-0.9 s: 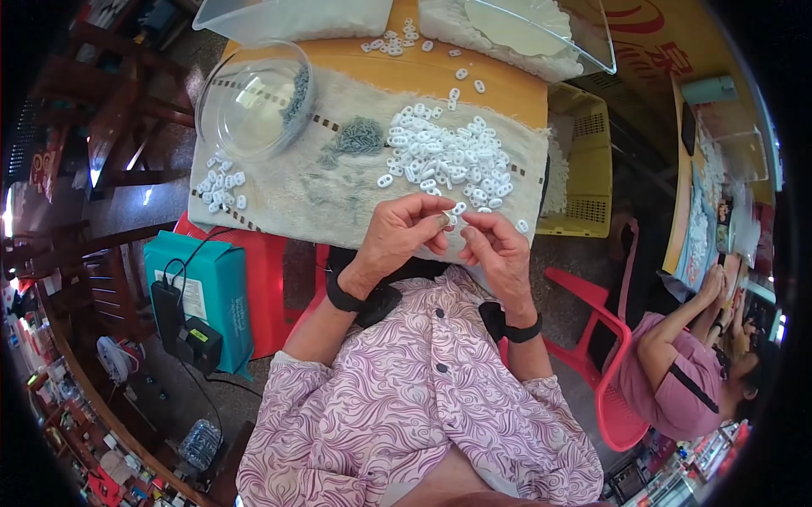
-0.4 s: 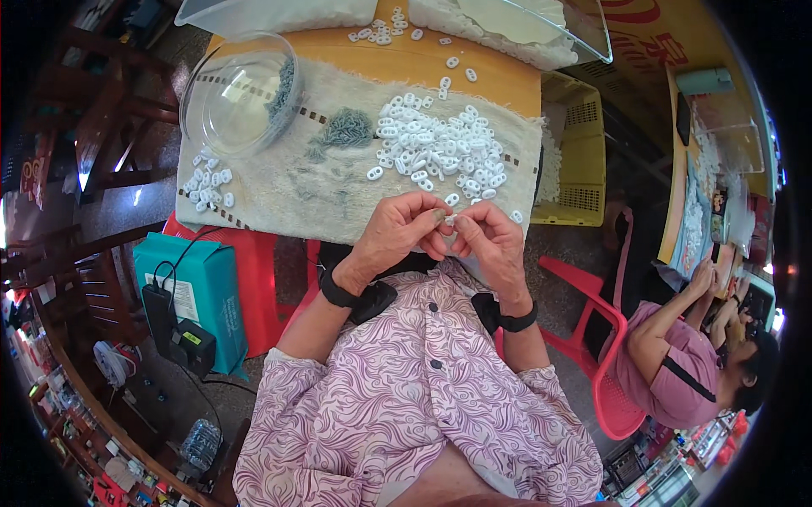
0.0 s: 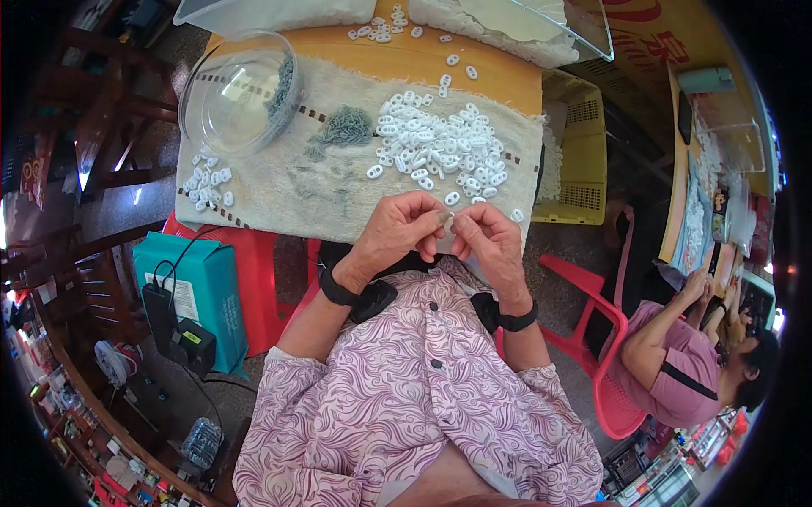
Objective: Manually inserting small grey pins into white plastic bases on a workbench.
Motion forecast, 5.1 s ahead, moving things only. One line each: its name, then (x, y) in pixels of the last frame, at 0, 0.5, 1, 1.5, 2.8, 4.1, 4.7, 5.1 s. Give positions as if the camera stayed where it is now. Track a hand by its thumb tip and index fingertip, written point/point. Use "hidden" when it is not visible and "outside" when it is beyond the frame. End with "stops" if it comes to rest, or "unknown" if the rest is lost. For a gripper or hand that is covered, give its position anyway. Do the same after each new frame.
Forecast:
white oval plastic base: (450, 218) (451, 217) (461, 220) hidden hidden (476, 214) (476, 214) (467, 221)
small grey pin: hidden hidden hidden hidden hidden hidden (364, 181) (433, 202)
left hand: (440, 213)/(444, 217) (442, 216)/(445, 222) (430, 219)/(430, 219) (434, 213)/(438, 201) (313, 179)/(315, 170) (325, 178)/(323, 178) (352, 180)/(363, 178) (422, 192)/(431, 198)

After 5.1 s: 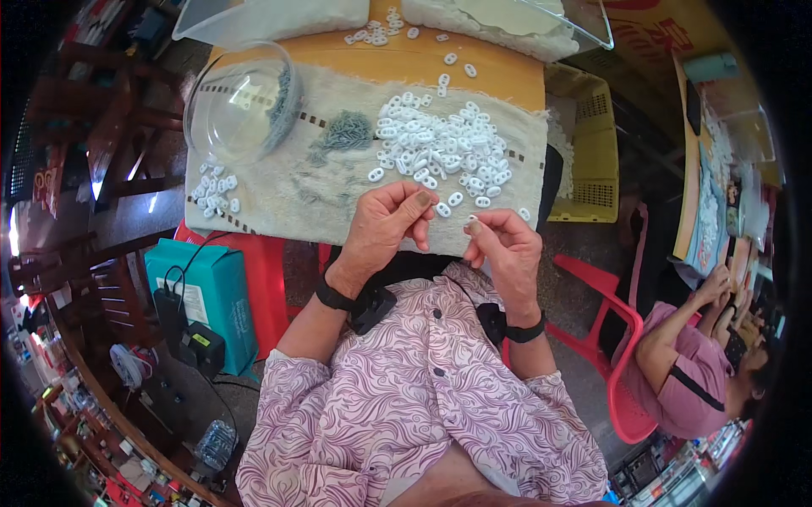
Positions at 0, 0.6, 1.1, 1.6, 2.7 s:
white oval plastic base: (471, 222) (458, 211) (456, 210) (456, 211) (463, 205)
small grey pin: (435, 204) (451, 208) (451, 208) hidden hidden
left hand: (424, 194)/(434, 200) (440, 199)/(448, 212) (440, 199)/(449, 210) (443, 201)/(450, 209) (449, 205)/(456, 204)
right hand: (476, 225)/(475, 218) (464, 217)/(462, 210) (462, 216)/(460, 209) (463, 218)/(461, 212) (473, 211)/(470, 205)

